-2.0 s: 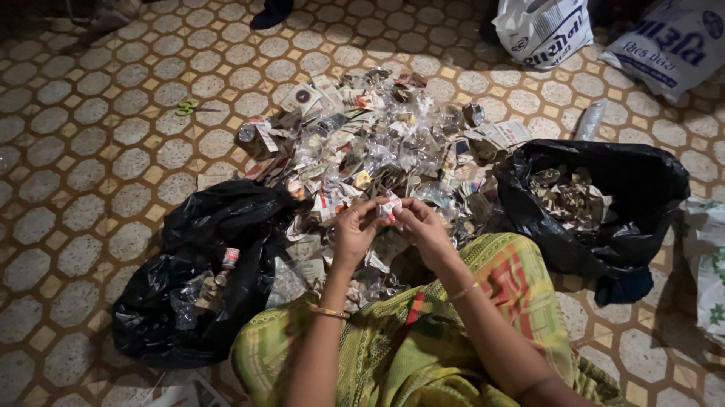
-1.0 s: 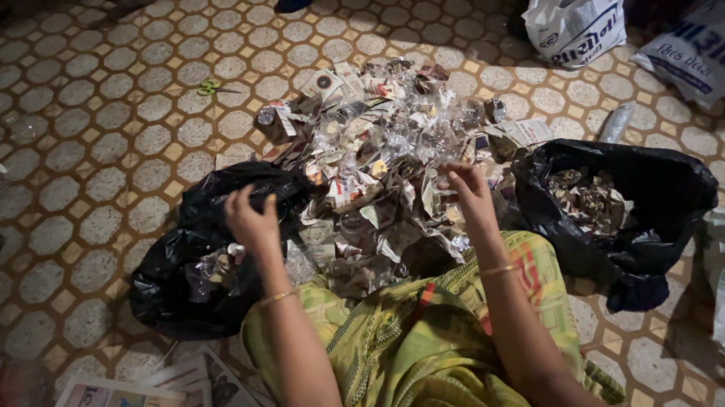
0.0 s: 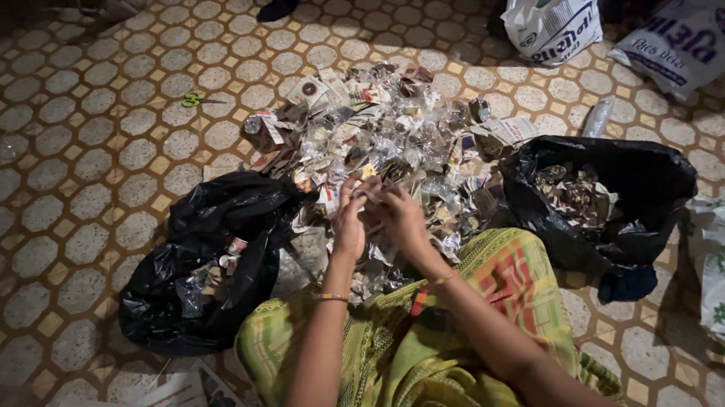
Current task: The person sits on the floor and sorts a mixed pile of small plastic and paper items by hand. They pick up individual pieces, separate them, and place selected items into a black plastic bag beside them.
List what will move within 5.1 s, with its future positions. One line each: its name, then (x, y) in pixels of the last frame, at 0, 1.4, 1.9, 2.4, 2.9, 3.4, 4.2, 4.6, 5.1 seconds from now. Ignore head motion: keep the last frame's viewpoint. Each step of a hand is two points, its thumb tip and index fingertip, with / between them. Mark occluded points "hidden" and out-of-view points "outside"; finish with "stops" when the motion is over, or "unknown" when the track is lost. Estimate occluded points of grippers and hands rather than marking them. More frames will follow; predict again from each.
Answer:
grayish paper scrap: (368, 198) (375, 212) (391, 215) (397, 219) (382, 223) (565, 157) hidden hidden hidden
left hand: (363, 201)/(362, 182) (341, 205)/(328, 187) (353, 191)/(353, 192) (389, 208)/(409, 199) (341, 187)/(342, 171) (378, 186)/(375, 190) (376, 202)/(370, 203) (380, 195)/(366, 179) (375, 193)/(372, 195)
right hand: (378, 209)/(377, 194) (398, 201)/(400, 201) (404, 203)/(411, 193) (398, 193)/(385, 172) (391, 220)/(378, 202) (568, 158)/(559, 150) (450, 193)/(446, 185) (409, 207)/(409, 187) (423, 194)/(414, 197)

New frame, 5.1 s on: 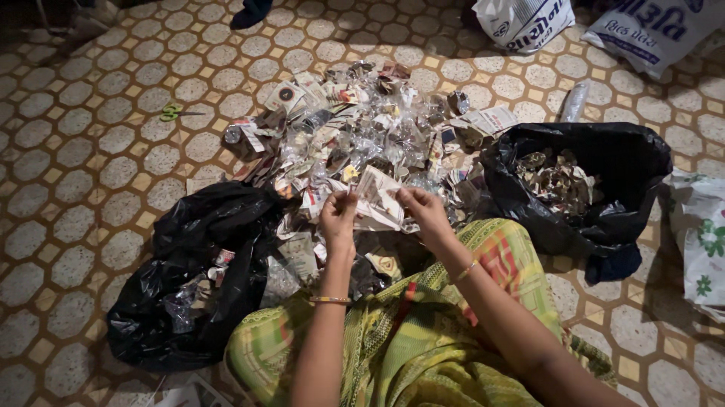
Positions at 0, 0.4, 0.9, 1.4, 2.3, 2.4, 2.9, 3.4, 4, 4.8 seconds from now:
white printed newspaper scrap: (381, 192) (417, 173) (357, 217) hidden hidden hidden (355, 230) (568, 162) hidden hidden
square paper scrap with round print: (369, 211) (353, 200) hidden hidden hidden hidden hidden hidden (350, 242) (362, 216)
left hand: (353, 195)/(352, 197) (320, 191)/(322, 193) (337, 202)/(349, 211) (309, 197)/(323, 176) (344, 205)/(353, 208) (345, 201)/(358, 195) (310, 200)/(339, 183) (330, 247)/(317, 244) (338, 225)/(334, 216) (345, 184)/(360, 191)
right hand: (402, 192)/(393, 195) (445, 169)/(443, 175) (362, 207)/(358, 184) (332, 234)/(329, 204) (363, 186)/(356, 170) (356, 198)/(349, 178) (354, 242)/(347, 226) (553, 154)/(560, 160) (448, 196)/(446, 185) (366, 227)/(361, 206)

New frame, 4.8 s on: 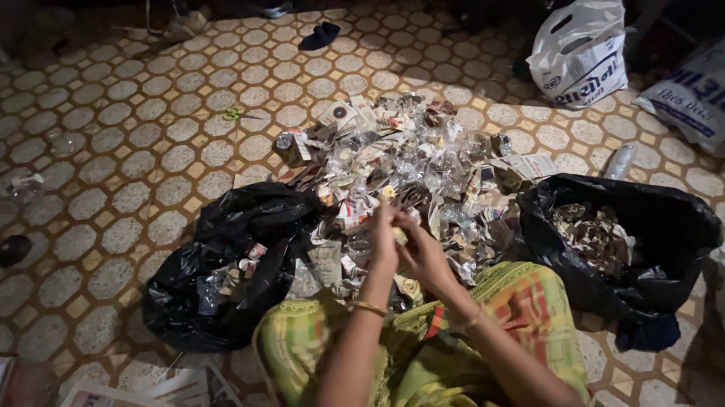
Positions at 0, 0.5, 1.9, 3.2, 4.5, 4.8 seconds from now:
square paper scrap with round print: (398, 234) hidden (510, 213) hidden hidden hidden
pale yellow newspaper scrap: (409, 288) (409, 288) (409, 288) (419, 233) (401, 239) (413, 235)
left hand: (386, 201)/(399, 210) (391, 210)/(406, 197) (405, 223)/(407, 230) (400, 225)/(396, 223) (381, 233)/(400, 224) (390, 231)/(414, 227)
right hand: (400, 245)/(399, 225) (400, 186)/(396, 166) (498, 219)/(501, 206) (435, 229)/(431, 227) (412, 222)/(399, 222) (411, 204)/(417, 202)

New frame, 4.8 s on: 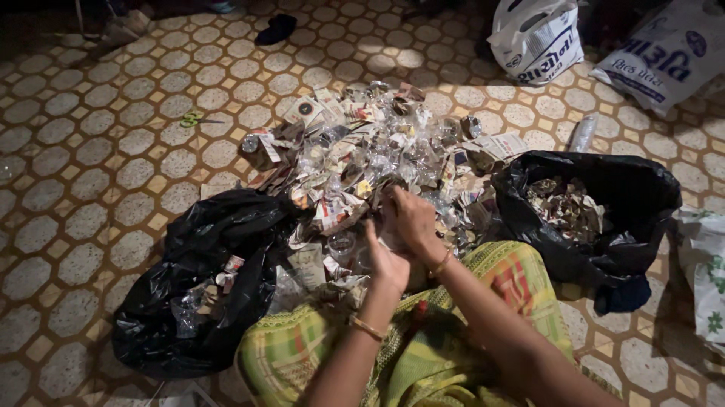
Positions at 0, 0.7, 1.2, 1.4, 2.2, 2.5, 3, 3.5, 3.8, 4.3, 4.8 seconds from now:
yellowish tan paper scrap: hidden hidden hidden hidden hidden hidden (413, 267) (419, 239) (399, 220) (393, 234) hidden
left hand: (367, 228)/(392, 222) (350, 210)/(380, 196) (372, 214)/(384, 203) (373, 214)/(381, 203) (379, 221)/(381, 203) (389, 211)/(398, 200) (402, 254)/(393, 246) (397, 230)/(392, 218) (384, 218)/(372, 201) (369, 229)/(401, 210) (372, 219)/(394, 206)
right hand: (386, 200)/(392, 197) (361, 205)/(354, 178) (380, 192)/(381, 163) (373, 178)/(385, 150) (394, 243)/(388, 215) (405, 232)/(401, 221) (563, 182)/(573, 173) (455, 213)/(446, 200) (409, 229)/(406, 212) (384, 195)/(388, 170) (374, 231)/(374, 203)

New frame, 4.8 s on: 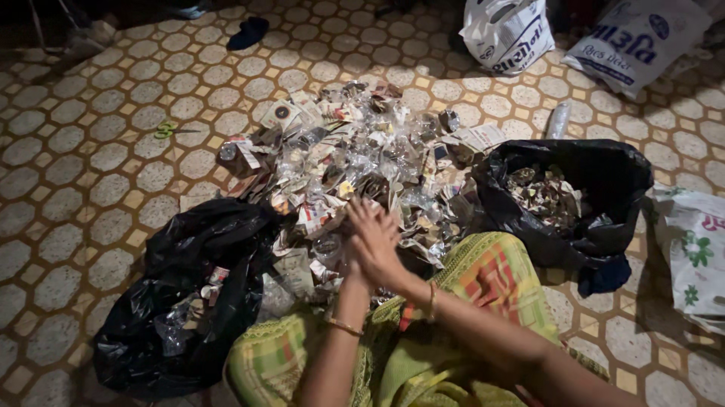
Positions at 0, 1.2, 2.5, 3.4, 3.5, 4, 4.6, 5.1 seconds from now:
brownish paper scrap: hidden hidden (433, 172) (398, 182) (382, 202) (374, 214) hidden hidden
left hand: (354, 222)/(377, 207) (314, 221)/(336, 198) (334, 215)/(339, 204) (381, 216)/(371, 205) (391, 217)/(362, 197) (319, 207)/(331, 215) (317, 215)/(348, 194) (324, 218)/(347, 197)
right hand: (356, 235)/(355, 206) (339, 268)/(344, 223) (424, 168)/(433, 165) (417, 166)/(415, 161) (395, 186)/(394, 181) (392, 192)/(392, 183) (317, 230)/(321, 188) (325, 223)/(317, 189)

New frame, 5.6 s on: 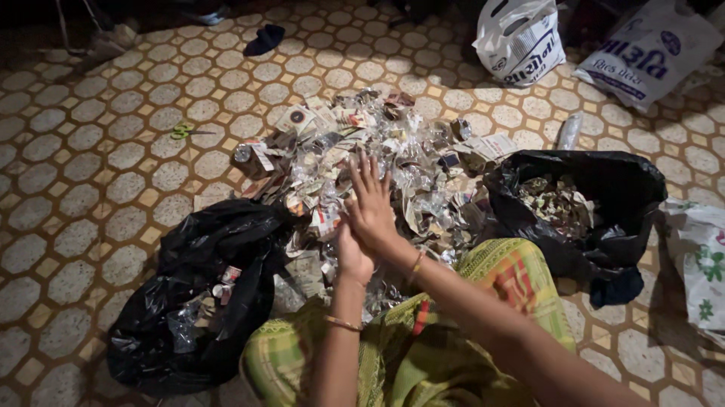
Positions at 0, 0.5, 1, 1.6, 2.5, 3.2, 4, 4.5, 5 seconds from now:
brownish paper scrap: hidden (358, 257) (558, 175) hidden hidden hidden hidden hidden hidden
newspaper scrap with colorful picture: hidden hidden hidden (371, 230) (370, 234) (388, 216) (360, 233) hidden hidden
left hand: (340, 210)/(365, 194) (305, 226)/(321, 206) (367, 242)/(357, 234) (361, 213)/(354, 217) (350, 208)/(354, 214) (345, 215)/(347, 215) (341, 213)/(365, 201) (366, 219)/(380, 207) (357, 216)/(375, 198)
right hand: (347, 198)/(352, 161) (370, 265)/(353, 249) (550, 172)/(557, 161) (393, 231)/(392, 203) (384, 236)/(384, 239) (419, 201)/(424, 208) (355, 228)/(343, 208) (372, 203)/(374, 170) (366, 238)/(369, 203)

